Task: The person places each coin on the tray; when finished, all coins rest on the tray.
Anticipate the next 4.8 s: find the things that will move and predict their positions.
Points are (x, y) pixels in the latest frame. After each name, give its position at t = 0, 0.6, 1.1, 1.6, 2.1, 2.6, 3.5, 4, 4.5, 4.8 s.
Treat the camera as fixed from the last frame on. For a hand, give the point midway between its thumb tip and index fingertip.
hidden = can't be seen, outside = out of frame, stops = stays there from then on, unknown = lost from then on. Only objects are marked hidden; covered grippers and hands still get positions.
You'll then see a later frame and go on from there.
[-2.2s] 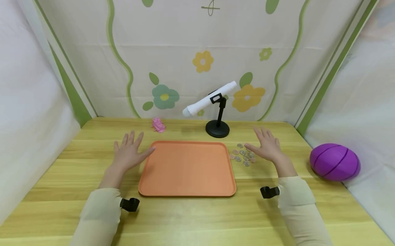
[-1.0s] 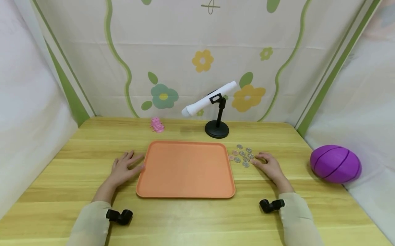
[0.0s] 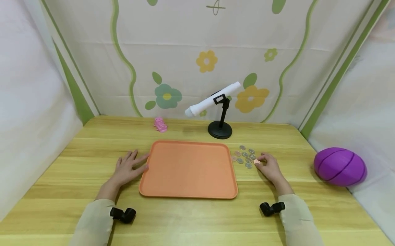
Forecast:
copper coin: (257, 162) (257, 162) (240, 149) (209, 144) (176, 143) (162, 154) (160, 156) stops
right hand: (258, 162) (258, 161) (241, 148) (208, 139) (175, 143) (162, 152) (160, 153) (178, 140) (208, 137) (226, 138)

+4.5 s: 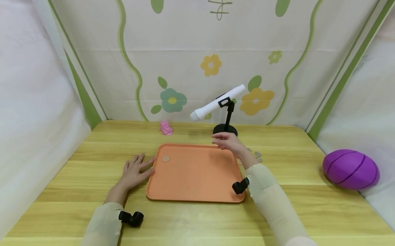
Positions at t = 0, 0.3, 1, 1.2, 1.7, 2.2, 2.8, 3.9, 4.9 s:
silver coin: (258, 154) (258, 154) (258, 154) (258, 154) (258, 153) (258, 153) (258, 153) (253, 141) (197, 145)
right hand: (213, 139) (232, 140) (262, 146) (263, 148) (260, 151) (260, 154) (259, 154) (254, 141) (196, 144)

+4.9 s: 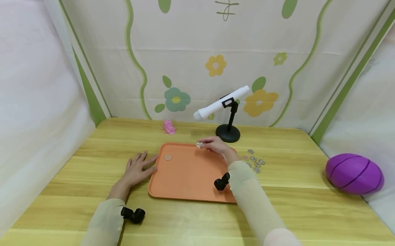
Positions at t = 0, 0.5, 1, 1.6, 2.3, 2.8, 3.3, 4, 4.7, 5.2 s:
silver coin: (199, 145) (185, 153) (183, 156) stops
right hand: (199, 143) (184, 152) (182, 155) (181, 157) (205, 142) (239, 141) (266, 154) (265, 163) stops

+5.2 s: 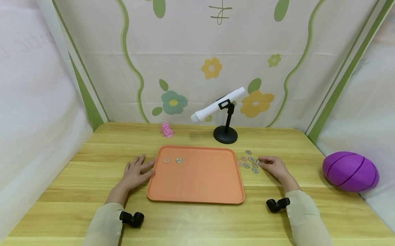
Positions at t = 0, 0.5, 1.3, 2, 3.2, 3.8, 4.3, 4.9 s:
silver coin: (260, 163) (259, 163) (260, 161) (230, 146) (193, 159) stops
right hand: (260, 162) (260, 164) (259, 160) (230, 145) (193, 158) (193, 159) (199, 155) (233, 144)

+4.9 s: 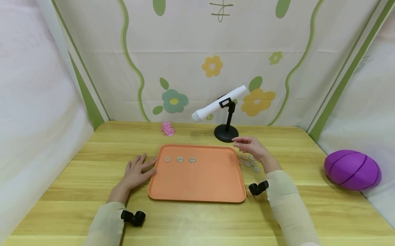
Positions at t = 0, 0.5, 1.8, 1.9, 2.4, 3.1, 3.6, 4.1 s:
right hand: (234, 143) (255, 155) (257, 170) (257, 170) (257, 171) (258, 172) (258, 172) (257, 169)

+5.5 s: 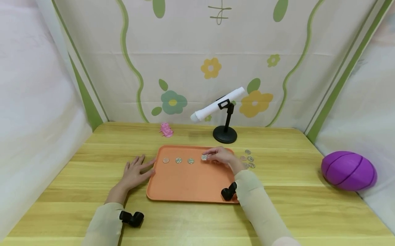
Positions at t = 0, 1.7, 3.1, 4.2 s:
right hand: (205, 156) (227, 145) (253, 165) (254, 167)

